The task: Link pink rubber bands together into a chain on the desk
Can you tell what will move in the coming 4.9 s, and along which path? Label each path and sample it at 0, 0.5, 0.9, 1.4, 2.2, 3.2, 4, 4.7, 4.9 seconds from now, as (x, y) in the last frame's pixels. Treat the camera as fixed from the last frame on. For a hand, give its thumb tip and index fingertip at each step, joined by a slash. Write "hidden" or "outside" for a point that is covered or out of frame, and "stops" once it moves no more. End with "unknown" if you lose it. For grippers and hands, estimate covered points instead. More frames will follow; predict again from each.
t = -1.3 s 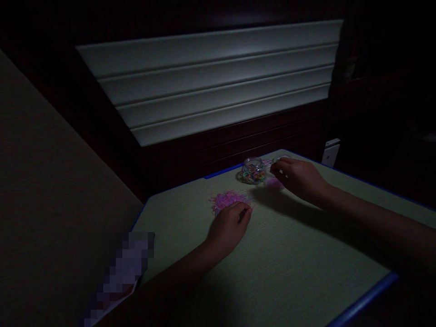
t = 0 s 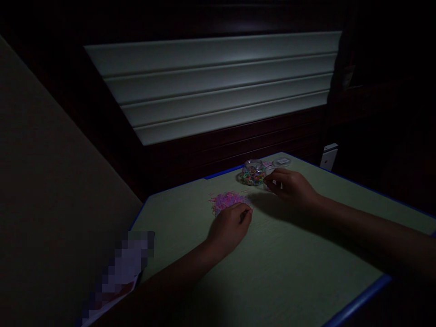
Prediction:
left hand: (250, 212)/(253, 215) (250, 213)/(252, 216) (250, 213)/(252, 216) (250, 213)/(252, 216) (250, 213)/(253, 217) (250, 213)/(252, 216) (248, 209)/(249, 206) (249, 209)/(251, 208) (248, 209)/(250, 210)
right hand: (268, 183)/(264, 183) (261, 203)/(257, 203) (262, 202)/(260, 203) (264, 199)/(266, 200) (268, 198)/(265, 199) (268, 198)/(268, 201) (261, 203)/(257, 205) stops

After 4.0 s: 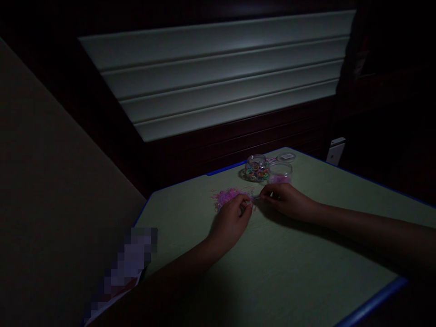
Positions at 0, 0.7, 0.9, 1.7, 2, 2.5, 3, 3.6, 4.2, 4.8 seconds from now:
right hand: (265, 199)/(261, 202) (265, 201)/(260, 203) (265, 201)/(260, 204) (263, 197)/(263, 205) (262, 199)/(265, 209) (261, 200)/(266, 210) (262, 203)/(265, 210) (262, 205)/(262, 208) stops

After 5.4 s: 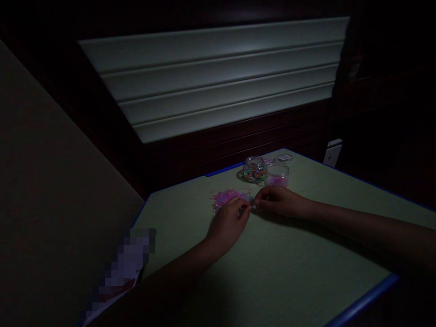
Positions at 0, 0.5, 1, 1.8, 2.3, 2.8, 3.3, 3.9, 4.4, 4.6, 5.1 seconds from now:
pink rubber band chain: (253, 206) (253, 204) (253, 206) (254, 205) (254, 205) (254, 206) (269, 179) (282, 170) hidden hidden hidden
right hand: (258, 204)/(257, 207) (258, 200)/(260, 208) (259, 204)/(260, 210) (259, 203)/(259, 207) (260, 204)/(259, 207) (262, 204)/(259, 206) (275, 178)/(270, 179) (286, 168)/(285, 168) (285, 168)/(284, 169) (279, 173)/(275, 173) (272, 193)/(266, 193)

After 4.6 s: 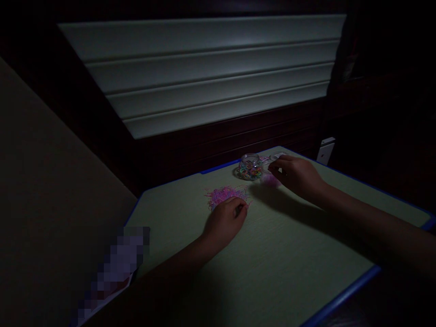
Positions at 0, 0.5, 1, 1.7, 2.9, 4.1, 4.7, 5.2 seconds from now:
right hand: (274, 170)/(270, 171) (268, 190)/(261, 190) (262, 194)/(260, 195) (262, 195)/(258, 197) (259, 199)/(253, 198) (256, 203)/(254, 204) stops

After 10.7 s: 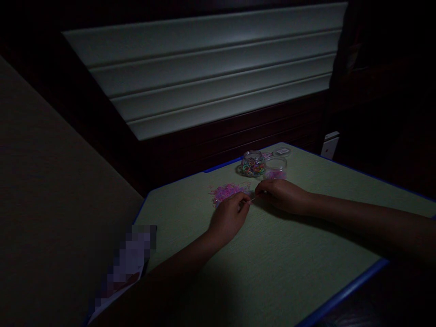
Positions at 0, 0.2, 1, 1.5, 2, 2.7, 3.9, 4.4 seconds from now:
pink rubber band chain: (253, 200) (253, 198) (280, 160) hidden hidden hidden hidden hidden
right hand: (263, 197)/(258, 198) (264, 195)/(259, 197) (283, 159)/(282, 159) (281, 161)/(279, 161) (263, 194)/(258, 195) (259, 199)/(254, 197) (264, 193)/(259, 194) (261, 194)/(259, 197)

